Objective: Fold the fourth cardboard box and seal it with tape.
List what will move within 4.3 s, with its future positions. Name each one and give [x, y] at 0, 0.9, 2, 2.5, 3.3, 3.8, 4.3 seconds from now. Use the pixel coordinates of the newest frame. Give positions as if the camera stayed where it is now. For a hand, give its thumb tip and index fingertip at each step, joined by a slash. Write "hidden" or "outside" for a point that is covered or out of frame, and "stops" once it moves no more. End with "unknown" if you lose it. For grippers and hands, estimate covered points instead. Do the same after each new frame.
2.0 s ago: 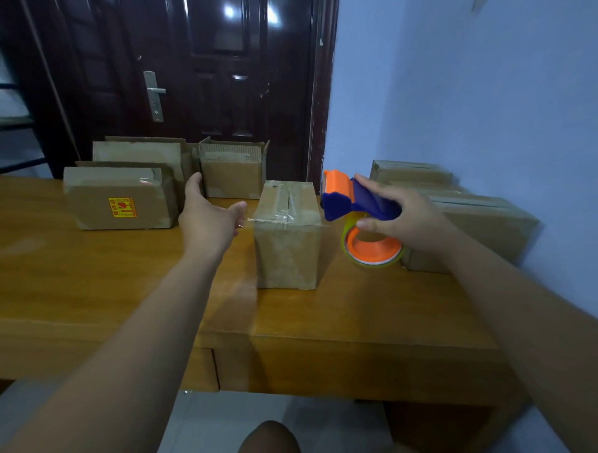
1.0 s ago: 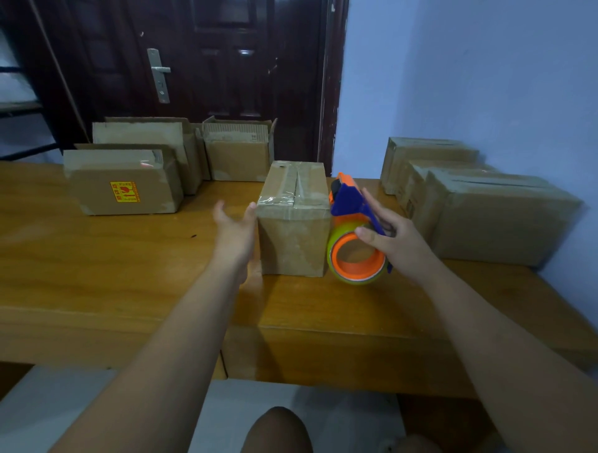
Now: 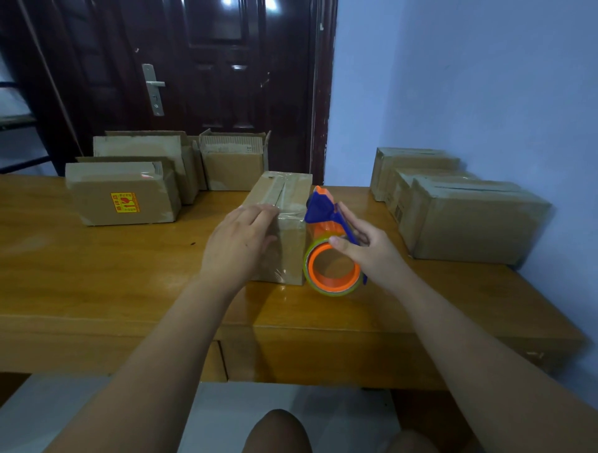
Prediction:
plain brown cardboard box: [278, 227] [279, 228] [276, 221] [277, 224] [275, 225] [272, 224] [267, 230]
blue and orange tape dispenser with tape roll: [332, 243] [383, 222] [366, 245] [375, 276] [369, 247] [351, 249] [353, 247]
left hand: [274, 236]/[276, 204] [261, 223]/[270, 191] [309, 253]/[300, 209] [319, 239]/[308, 200] [286, 221]/[313, 197] [289, 218]/[314, 183] [238, 198]/[248, 180]
right hand: [329, 239]/[337, 199] [384, 230]/[389, 178] [350, 237]/[331, 230] [384, 268]/[353, 285] [374, 232]/[380, 245] [355, 211]/[363, 204] [311, 216]/[290, 204]

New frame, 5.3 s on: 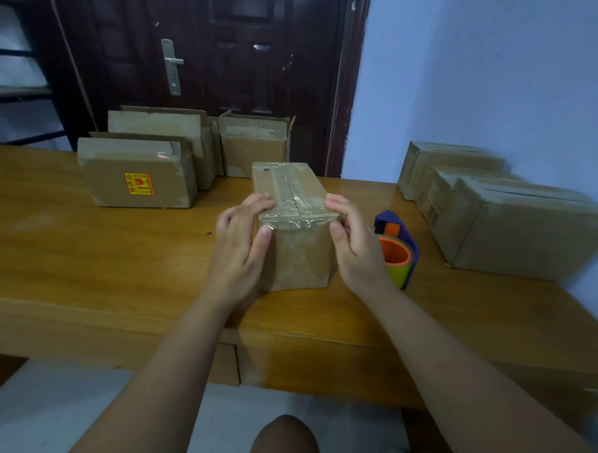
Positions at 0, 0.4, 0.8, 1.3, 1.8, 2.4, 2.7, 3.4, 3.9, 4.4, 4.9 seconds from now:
plain brown cardboard box: [293, 226] [293, 226] [292, 225] [292, 225] [256, 243] [278, 196] [458, 202] [528, 270] [538, 270] stops
left hand: [269, 221]/[276, 199] [269, 221]/[275, 201] [278, 210]/[279, 200] [274, 219]/[273, 200] [274, 231]/[285, 210] [165, 186]/[177, 181] [404, 203]/[398, 187] [530, 291]/[510, 243] [528, 308]/[517, 253] [295, 210]/[294, 188] [137, 179]/[111, 165]
right hand: [332, 220]/[324, 202] [329, 220]/[327, 201] [329, 205]/[321, 205] [325, 219]/[323, 204] [339, 213]/[335, 191] [397, 204]/[381, 176] outside outside [568, 304]/outside [338, 208]/[332, 167] [198, 196]/[202, 173]

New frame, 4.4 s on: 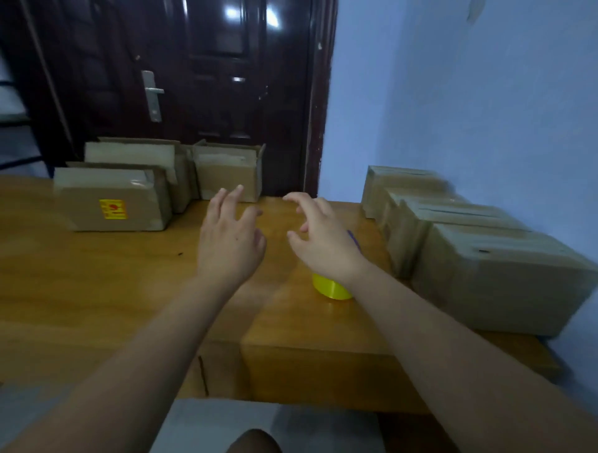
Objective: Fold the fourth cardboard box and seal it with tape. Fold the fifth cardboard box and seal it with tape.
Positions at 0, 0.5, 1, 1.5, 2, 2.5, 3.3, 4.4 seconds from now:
cardboard box with yellow fragile sticker: [113, 198] [113, 198] [139, 204] [206, 244] [265, 266] [270, 281] [260, 279] [292, 273]
blue and orange tape dispenser with tape roll: [336, 276] [336, 276] [336, 276] [336, 276] [336, 276] [336, 276] [352, 264] [358, 205]
left hand: [254, 231]/[254, 211] [113, 205]/[88, 192] [57, 193]/[60, 198] [111, 211]/[118, 207] [188, 232]/[190, 231] [253, 240]/[251, 203] [274, 255]/[266, 247] [292, 234]/[308, 231]
right hand: [289, 228]/[283, 193] [170, 220]/[175, 198] [150, 209]/[167, 191] [229, 214]/[230, 216] [311, 232]/[315, 227] [318, 249]/[302, 240] [357, 264]/[363, 268] [351, 220]/[356, 206]

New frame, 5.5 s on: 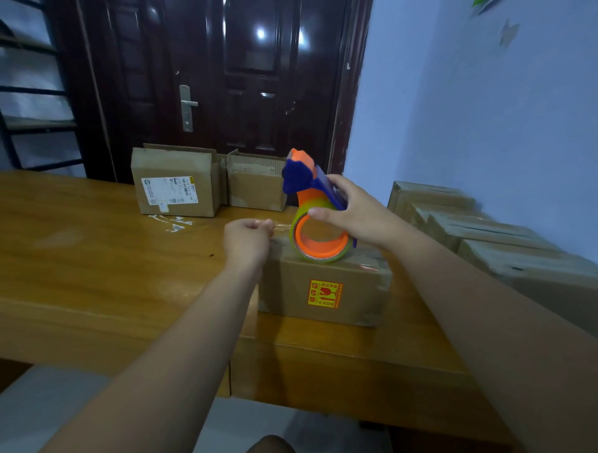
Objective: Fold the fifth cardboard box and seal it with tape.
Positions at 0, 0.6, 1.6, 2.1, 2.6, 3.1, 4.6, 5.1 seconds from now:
blue and orange tape dispenser with tape roll: [318, 207] [310, 205] [309, 206] [310, 204] [311, 203] [310, 203] [434, 243] [438, 266]
left hand: [268, 218]/[274, 221] [259, 238]/[263, 239] [261, 249]/[263, 239] [263, 237]/[269, 235] [270, 244]/[265, 233] [295, 247]/[283, 229] [299, 249]/[291, 231] [291, 251]/[288, 233]
right hand: [304, 209]/[310, 182] [306, 229]/[323, 179] [308, 227]/[324, 181] [309, 227]/[325, 182] [306, 225]/[324, 182] [308, 223]/[326, 177] [427, 239]/[414, 196] [430, 267]/[417, 220]

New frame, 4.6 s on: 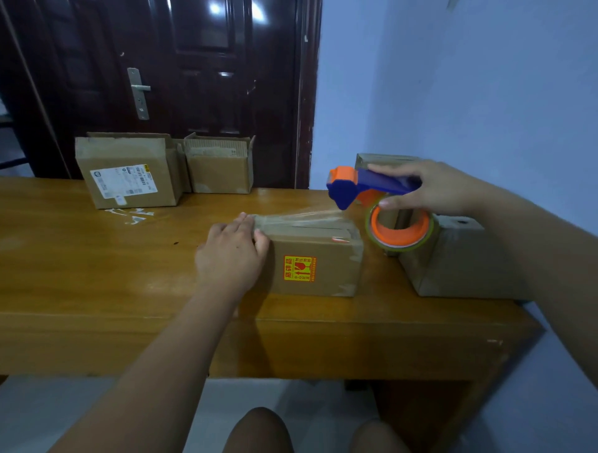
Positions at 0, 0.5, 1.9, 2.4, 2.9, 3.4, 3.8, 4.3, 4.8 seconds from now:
cardboard box with yellow fragile sticker: [297, 255] [297, 256] [247, 252] [246, 251] [237, 251] stops
blue and orange tape dispenser with tape roll: [385, 205] [392, 228] [348, 233] [358, 247] [355, 256] [348, 235] [345, 233] [348, 282] [347, 268]
left hand: [257, 225]/[249, 208] [249, 228]/[246, 211] [280, 237]/[265, 226] [270, 238]/[265, 217] [263, 230]/[258, 216] [298, 259]/[291, 220] [294, 257]/[284, 234] [301, 268]/[287, 223] [278, 230]/[282, 213]
right hand: [376, 202]/[363, 162] [383, 229]/[369, 186] [346, 240]/[352, 194] [361, 257]/[357, 207] [344, 256]/[327, 218] [327, 232]/[305, 215] [325, 228]/[311, 220] [342, 268]/[350, 284] [350, 266]/[331, 285]

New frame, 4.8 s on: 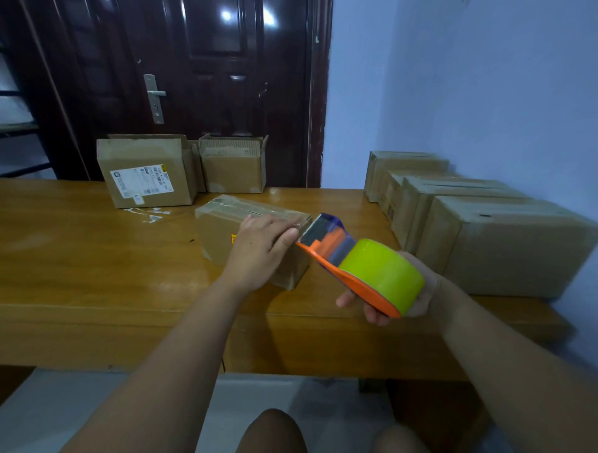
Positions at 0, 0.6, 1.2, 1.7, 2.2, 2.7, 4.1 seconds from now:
cardboard box with yellow fragile sticker: [253, 240] [255, 238] [305, 234] [313, 242] stops
blue and orange tape dispenser with tape roll: [363, 264] [358, 243] [363, 241] [360, 241] [353, 231] [341, 211] [388, 187]
left hand: [294, 223]/[298, 208] [311, 223]/[296, 214] [315, 241]/[322, 211] [320, 212]/[313, 193] [333, 201]/[309, 180] [290, 218]/[254, 209] [272, 210]/[219, 223]
right hand: [367, 263]/[347, 282] [367, 236]/[339, 239] [372, 232]/[348, 230] [370, 234]/[345, 236] [360, 230]/[358, 199] [341, 223]/[352, 162] [393, 204]/[396, 178]

